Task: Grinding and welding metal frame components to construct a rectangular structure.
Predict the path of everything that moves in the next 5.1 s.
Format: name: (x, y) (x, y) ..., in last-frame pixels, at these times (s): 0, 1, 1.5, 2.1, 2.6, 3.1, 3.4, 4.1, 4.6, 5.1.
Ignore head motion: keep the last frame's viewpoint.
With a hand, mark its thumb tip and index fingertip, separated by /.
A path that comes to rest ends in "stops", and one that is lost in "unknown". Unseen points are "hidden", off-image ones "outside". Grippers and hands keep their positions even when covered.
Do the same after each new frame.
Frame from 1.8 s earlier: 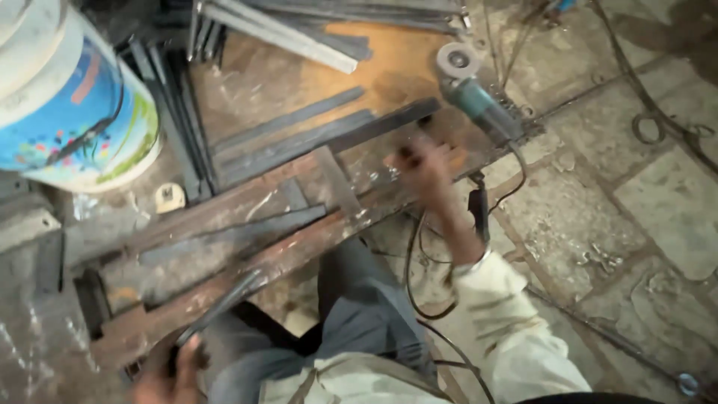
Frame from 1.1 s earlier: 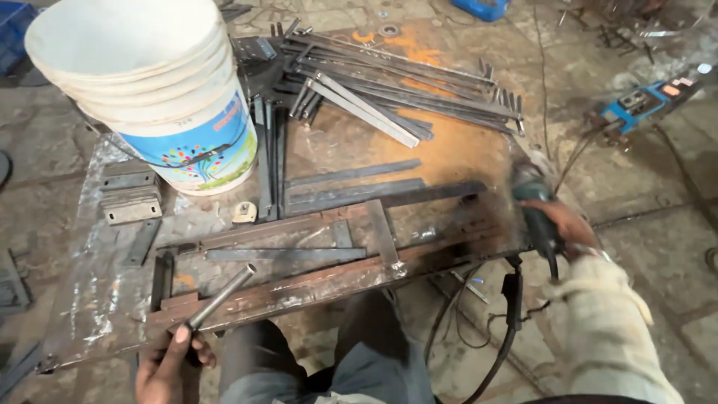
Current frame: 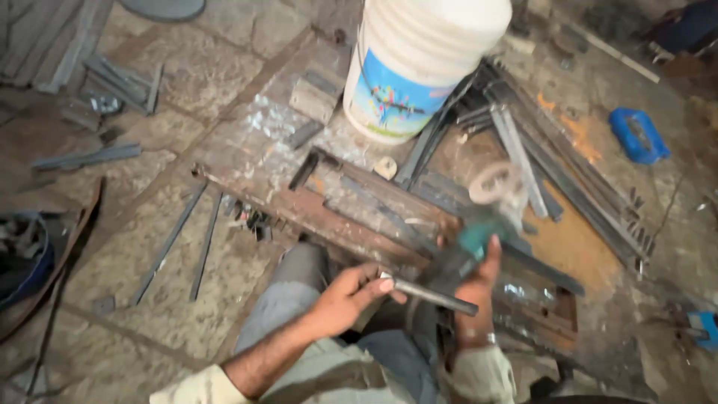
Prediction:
short metal tube: (429, 294) (440, 313) (334, 221) (333, 220) (329, 226) (332, 226) (338, 221) (330, 226) stops
teal angle grinder: (473, 238) (456, 225) (439, 236) (384, 226) (370, 228) (375, 224) (389, 212) (373, 222) (373, 226) (375, 227)
left hand: (388, 280)/(393, 289) (404, 305)/(407, 303) (324, 232)/(316, 235) (324, 232)/(322, 218) (329, 235)/(324, 222) (330, 236)/(325, 224) (329, 238)/(324, 228) (329, 235)/(326, 222) stops
right hand: (500, 235)/(463, 222) (458, 218)/(461, 213) (433, 237)/(449, 217) (379, 251)/(400, 222) (368, 255)/(394, 227) (372, 253)/(399, 224) (383, 237)/(412, 213) (370, 252)/(397, 224) (370, 255)/(399, 218) (371, 256)/(397, 227)

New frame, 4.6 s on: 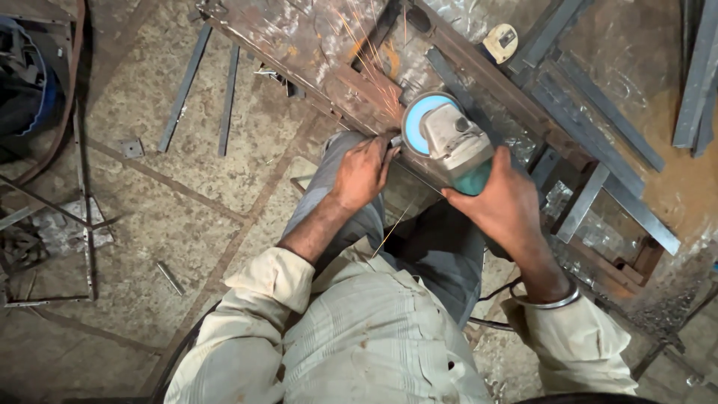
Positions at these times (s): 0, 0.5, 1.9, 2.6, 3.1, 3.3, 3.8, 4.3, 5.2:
short metal tube: (398, 140) (399, 139) (428, 134) (427, 137) (425, 134) (411, 138) (416, 135) (428, 133) (424, 135)
teal angle grinder: (468, 167) (468, 168) (536, 156) (521, 160) (513, 160) (489, 168) (499, 166) (528, 157) (516, 156)
right hand: (447, 193)/(499, 149) (447, 193)/(492, 159) (510, 181)/(563, 158) (496, 187)/(546, 159) (488, 187)/(541, 153) (471, 194)/(518, 163) (478, 192)/(524, 163) (501, 185)/(550, 152) (491, 183)/(538, 146)

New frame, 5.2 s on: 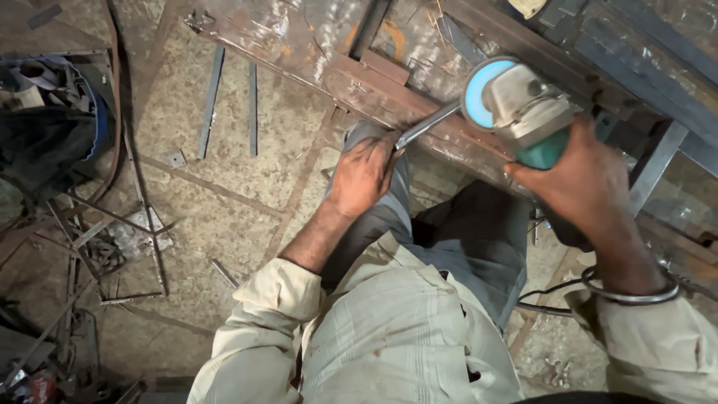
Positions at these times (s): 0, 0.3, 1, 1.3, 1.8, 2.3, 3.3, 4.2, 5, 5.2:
short metal tube: (425, 125) (419, 130) (405, 147) (423, 132) (410, 144) (427, 124) (415, 132) (422, 122) (415, 127) (398, 133)
teal angle grinder: (538, 135) (514, 151) (492, 171) (519, 135) (497, 153) (543, 127) (510, 149) (521, 127) (511, 148) (490, 161)
left hand: (398, 155)/(397, 133) (401, 155)/(396, 141) (401, 158)/(398, 142) (400, 160)/(398, 142) (399, 160)/(401, 142) (397, 155)/(390, 146) (397, 155)/(392, 141) (398, 152)/(390, 145) (394, 147)/(391, 134) (392, 146)/(388, 136)
right hand: (509, 169)/(566, 121) (487, 186)/(540, 136) (469, 205)/(519, 152) (490, 173)/(542, 122) (475, 191)/(529, 138) (515, 163)/(572, 111) (486, 183)/(539, 141) (490, 165)/(545, 122) (488, 182)/(547, 133) (470, 196)/(523, 146)

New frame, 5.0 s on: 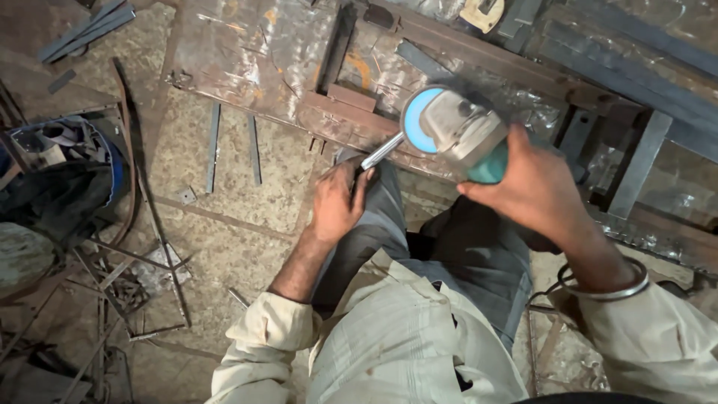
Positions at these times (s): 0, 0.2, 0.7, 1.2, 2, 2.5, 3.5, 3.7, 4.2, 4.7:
short metal tube: (385, 149) (370, 158) (385, 136) (371, 143) (374, 120) (374, 113) (403, 89) stops
teal angle grinder: (480, 155) (458, 171) (495, 132) (461, 163) (572, 225) (602, 237) (629, 286) (652, 280) (649, 294) (705, 293)
left hand: (368, 171)/(363, 159) (367, 170)/(361, 162) (359, 162)/(358, 156) (359, 160)/(354, 151) (355, 129)/(350, 120) (345, 120)/(347, 118) (498, 256)/(499, 213) (535, 322)/(545, 276) (552, 313)/(561, 273) (571, 298)/(574, 263)
right hand: (463, 191)/(513, 135) (447, 208)/(490, 151) (477, 169)/(528, 117) (451, 196)/(494, 141) (529, 230)/(551, 188) (562, 236)/(587, 205) (638, 266)/(617, 238) (672, 273)/(636, 239) (669, 279)/(626, 233) (604, 262)/(579, 242)

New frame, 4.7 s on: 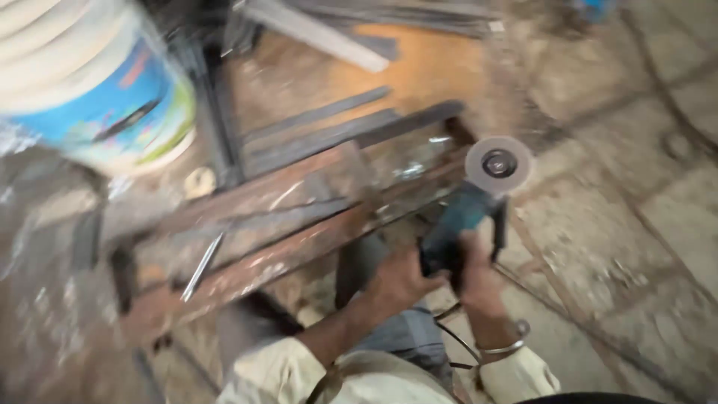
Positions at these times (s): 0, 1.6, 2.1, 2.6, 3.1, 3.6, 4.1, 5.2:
short metal tube: (202, 267) (202, 267) (202, 267) (202, 267) (230, 268) (227, 301) (240, 304) (246, 299)
teal angle grinder: (466, 215) (581, 67) (600, 73) hidden hidden hidden hidden hidden
left hand: (454, 286)/(439, 258) (249, 229)/(239, 215) unknown
right hand: (470, 232)/(451, 234) (571, 99)/(613, 80) (349, 232)/(358, 207) (335, 291)/(330, 271) (306, 300)/(300, 280) (252, 300)/(239, 280) (254, 312)/(245, 306) (265, 298)/(261, 293)

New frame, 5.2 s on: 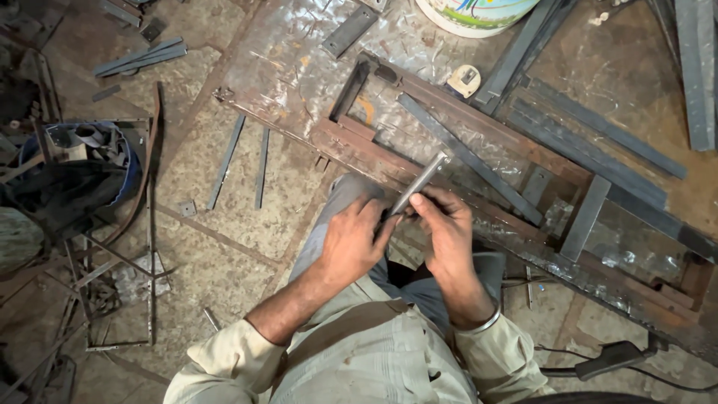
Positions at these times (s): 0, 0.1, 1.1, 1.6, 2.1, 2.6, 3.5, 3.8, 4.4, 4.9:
short metal tube: (415, 189) (414, 186) (375, 110) (379, 104) (375, 103) (364, 103) (359, 96) (361, 91) (369, 54) (366, 46)
left hand: (397, 220)/(388, 207) (397, 220)/(387, 207) (364, 130)/(352, 129) (359, 128)/(357, 122) (358, 118)/(353, 112) (363, 120)/(344, 113) (356, 120)/(339, 115) (354, 117)/(334, 111) (341, 101)/(322, 97) (342, 93)/(326, 87)
right hand: (418, 201)/(418, 193) (415, 199)/(412, 194) (455, 239)/(447, 232) (459, 250)/(449, 239) (456, 251)/(446, 241) (447, 230)/(439, 221) (494, 207)/(510, 197) (505, 209)/(523, 200) unknown

